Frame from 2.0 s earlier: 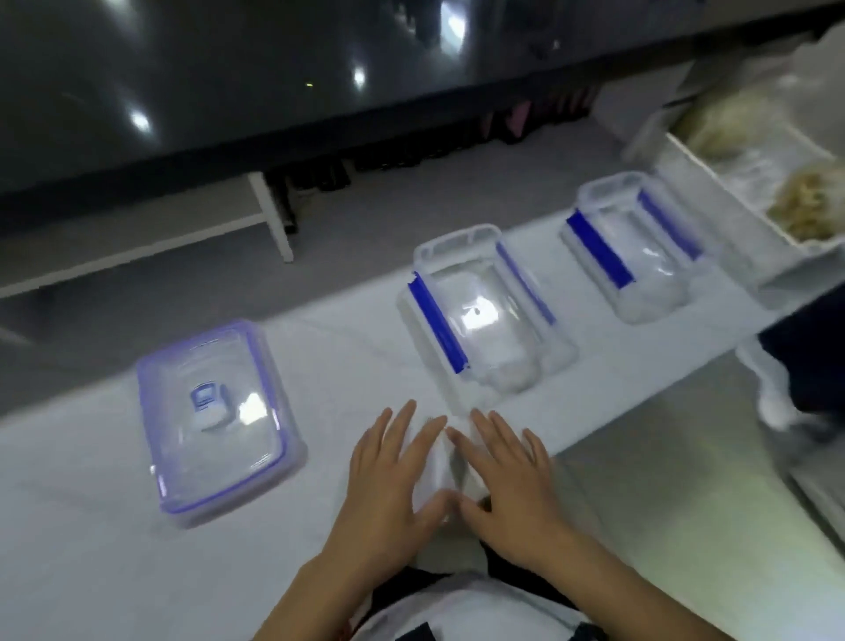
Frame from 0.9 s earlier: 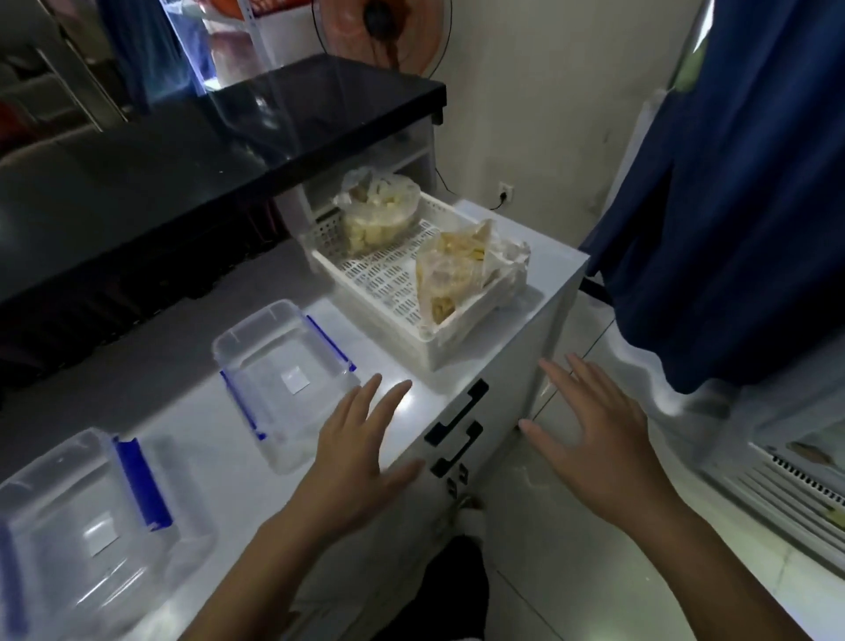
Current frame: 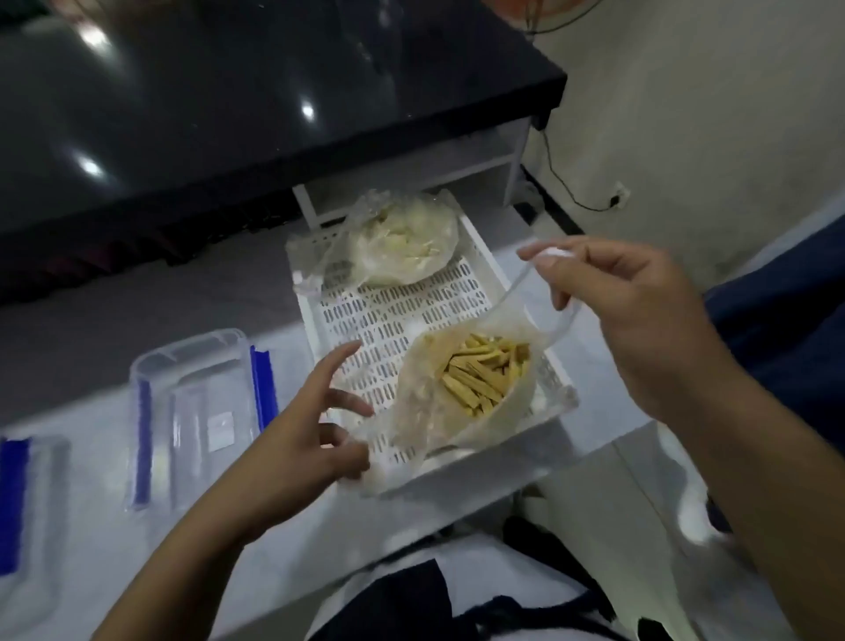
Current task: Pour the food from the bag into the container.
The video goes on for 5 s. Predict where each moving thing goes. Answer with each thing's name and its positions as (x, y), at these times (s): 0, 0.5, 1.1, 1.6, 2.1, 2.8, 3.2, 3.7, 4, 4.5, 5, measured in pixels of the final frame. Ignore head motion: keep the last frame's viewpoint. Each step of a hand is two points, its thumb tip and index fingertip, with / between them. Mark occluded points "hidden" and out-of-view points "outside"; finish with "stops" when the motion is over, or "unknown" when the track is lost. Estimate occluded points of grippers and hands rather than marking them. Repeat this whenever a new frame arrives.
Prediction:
clear plastic bag for yellow strips: (465, 383) (469, 363) (447, 352) (453, 343) (437, 351) (457, 253) (384, 332) (319, 389) (291, 395) (318, 394) (321, 375)
bunch of yellow food strips: (478, 377) (476, 373) (451, 360) (448, 356) (428, 363) (471, 272) (426, 343) (327, 390) (279, 399) (297, 400) (299, 378)
left hand: (367, 450)/(370, 344) (381, 277)/(336, 201) (448, 253)/(452, 148) (465, 286)/(461, 250) (451, 201)/(435, 202) outside outside (20, 326)/(45, 315) (19, 342)/(55, 322) (117, 360)/(104, 321) (108, 365)/(115, 332)
right hand: (537, 264)/(564, 310) (532, 255)/(502, 247) (435, 234)/(407, 252) (454, 232)/(483, 241) (431, 246)/(426, 263) (545, 269)/(467, 281) (455, 310)/(399, 301) (317, 375)/(303, 370) (242, 406)/(289, 380) (284, 399)/(312, 373) (267, 378)/(316, 340)

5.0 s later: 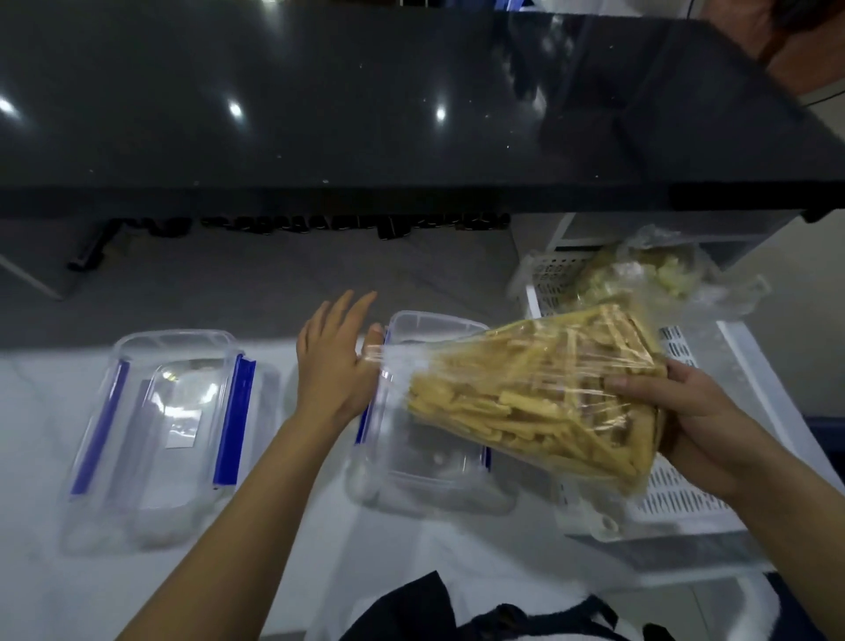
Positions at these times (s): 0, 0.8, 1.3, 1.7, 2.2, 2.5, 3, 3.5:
clear plastic bag for yellow strips: (539, 394) (553, 398) (537, 392) (556, 385) (554, 381) (512, 395) (483, 391) (487, 377)
bunch of yellow food strips: (548, 397) (551, 399) (529, 401) (511, 415) (453, 431) (427, 454) (415, 458) (409, 466)
left hand: (372, 325)/(368, 293) (404, 328)/(408, 323) (376, 349)/(378, 331) (380, 383)/(383, 341) (410, 425)/(397, 352) (443, 351)/(438, 275) (462, 268)/(474, 272) (443, 256)/(459, 258)
right hand: (616, 405)/(588, 367) (651, 424)/(617, 381) (626, 403)/(603, 368) (617, 389)/(608, 356) (595, 366)/(584, 340) (533, 375)/(531, 360) (524, 415)/(525, 392) (582, 402)/(574, 393)

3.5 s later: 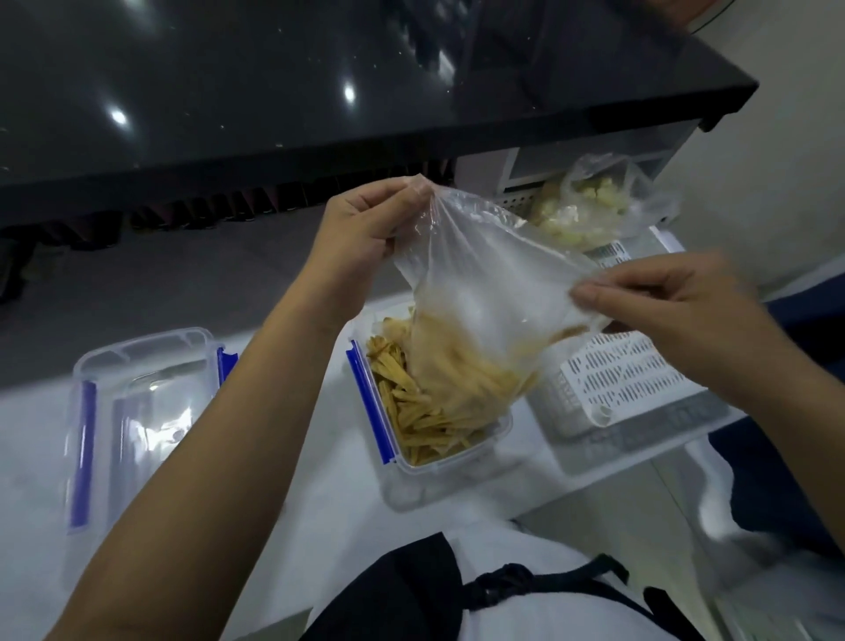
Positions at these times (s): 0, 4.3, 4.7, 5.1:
clear plastic bag for yellow strips: (486, 297) (277, 305) (187, 316) (257, 293)
left hand: (422, 192)/(434, 195) (350, 308)/(336, 298) (275, 303)/(299, 298) (356, 285)/(335, 290)
right hand: (576, 292)/(566, 289) (483, 388)/(481, 388) (485, 410)/(471, 400) (456, 408)/(436, 376)

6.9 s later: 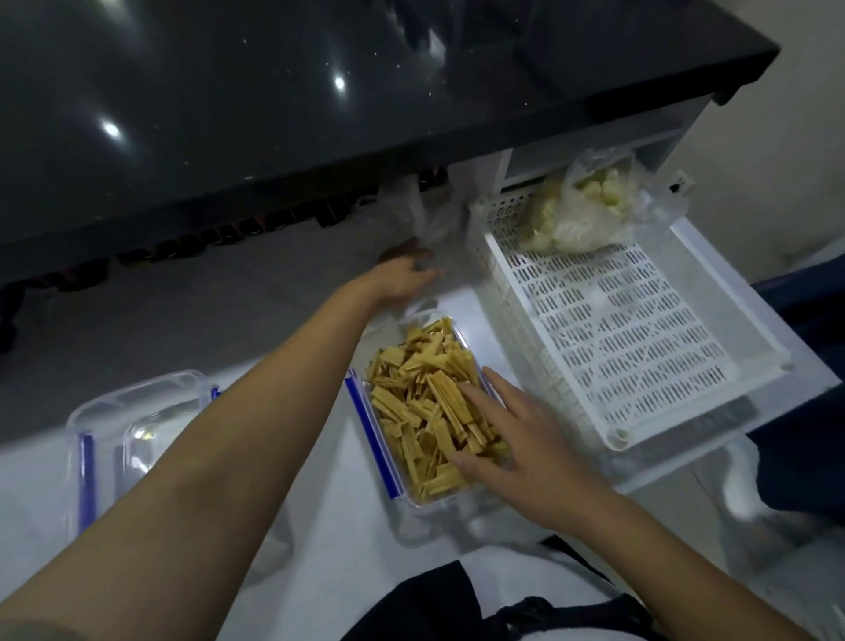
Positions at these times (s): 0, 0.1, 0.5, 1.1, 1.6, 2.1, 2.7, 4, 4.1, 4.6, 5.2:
clear plastic bag for pale chunks: (591, 205) (591, 205) (591, 205) (591, 205) (586, 208) (622, 199) (696, 296) (785, 244) (706, 246) (601, 362) outside
bunch of pale round food chunks: (585, 209) (585, 209) (585, 209) (585, 209) (578, 215) (613, 205) (686, 324) (759, 278) (691, 282) (615, 376) outside
left hand: (442, 270)/(431, 255) (441, 265)/(433, 252) (415, 369)/(397, 325) (572, 365)/(547, 279) (592, 233)/(602, 198) (588, 190)/(556, 154) (803, 162)/(756, 50) outside outside (640, 43)/outside outside
right hand: (452, 453)/(459, 376) (453, 456)/(460, 378) (463, 465)/(469, 379) (670, 323)/(677, 254) (647, 218)/(639, 210) (739, 121)/(732, 149) (816, 153)/(817, 128) (756, 224)/(684, 261) (764, 237)/(670, 289) (685, 345)/(610, 364) outside

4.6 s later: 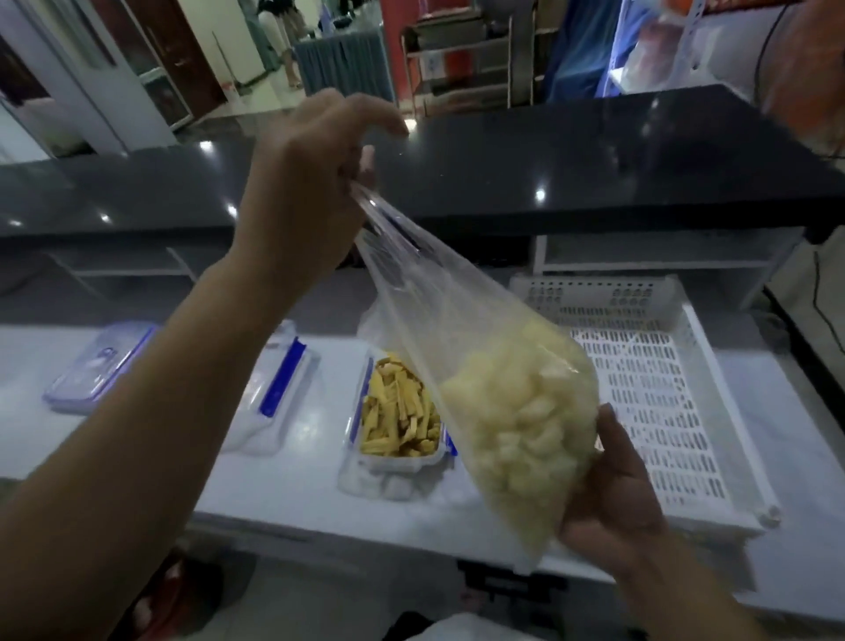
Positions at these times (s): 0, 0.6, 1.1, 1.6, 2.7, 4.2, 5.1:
clear plastic bag for pale chunks: (499, 390) (191, 557) (203, 439) (232, 394) (207, 396) (216, 377) (230, 367)
bunch of pale round food chunks: (522, 416) (197, 579) (211, 449) (237, 404) (205, 403) (218, 383) (223, 371)
left hand: (367, 153)/(382, 131) (113, 378)/(100, 322) (139, 319)/(141, 287) (208, 308)/(219, 286) (244, 334)/(262, 315) (243, 336)/(260, 315) (238, 350)/(261, 316)
right hand: (572, 402)/(509, 397) (263, 575)/(293, 516) (243, 447)/(271, 435) (270, 411)/(286, 392) (209, 413)/(272, 402) (195, 386)/(276, 384) (242, 365)/(276, 349)

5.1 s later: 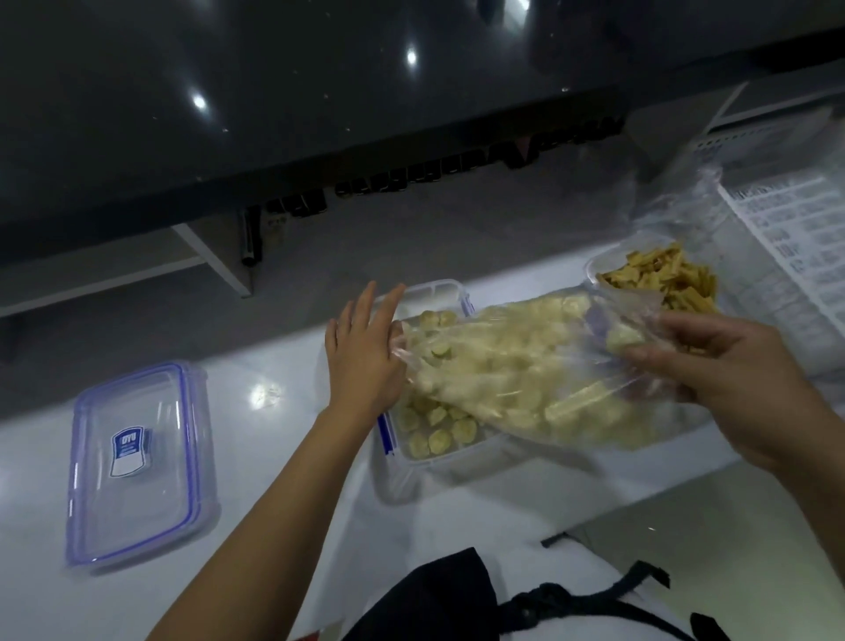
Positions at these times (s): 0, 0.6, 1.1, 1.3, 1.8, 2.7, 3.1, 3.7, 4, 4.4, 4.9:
clear plastic bag for pale chunks: (541, 370) (512, 333) (499, 342) (507, 334) (509, 301) (513, 342) (440, 339) (481, 374) (470, 352) (420, 357) (422, 348)
bunch of pale round food chunks: (515, 381) (451, 369) (443, 396) (449, 383) (483, 400) stops
left hand: (386, 346)/(397, 286) (396, 338)/(392, 290) (473, 322)/(441, 220) (488, 264)/(496, 254) (436, 193)/(445, 190) (449, 334)/(448, 313) (455, 303)/(468, 300) (492, 367)/(467, 334) (492, 405)/(483, 314) (413, 342)/(407, 331) (400, 358)/(411, 309)
right hand: (635, 358)/(630, 317) (570, 296)/(558, 254) (528, 306)/(505, 264) (537, 316)/(517, 272) (603, 315)/(603, 309) (594, 378)/(581, 330) (506, 394)/(502, 330) (503, 363)/(486, 372) (494, 354)/(474, 341) (480, 411)/(464, 343) (475, 417)/(468, 354)

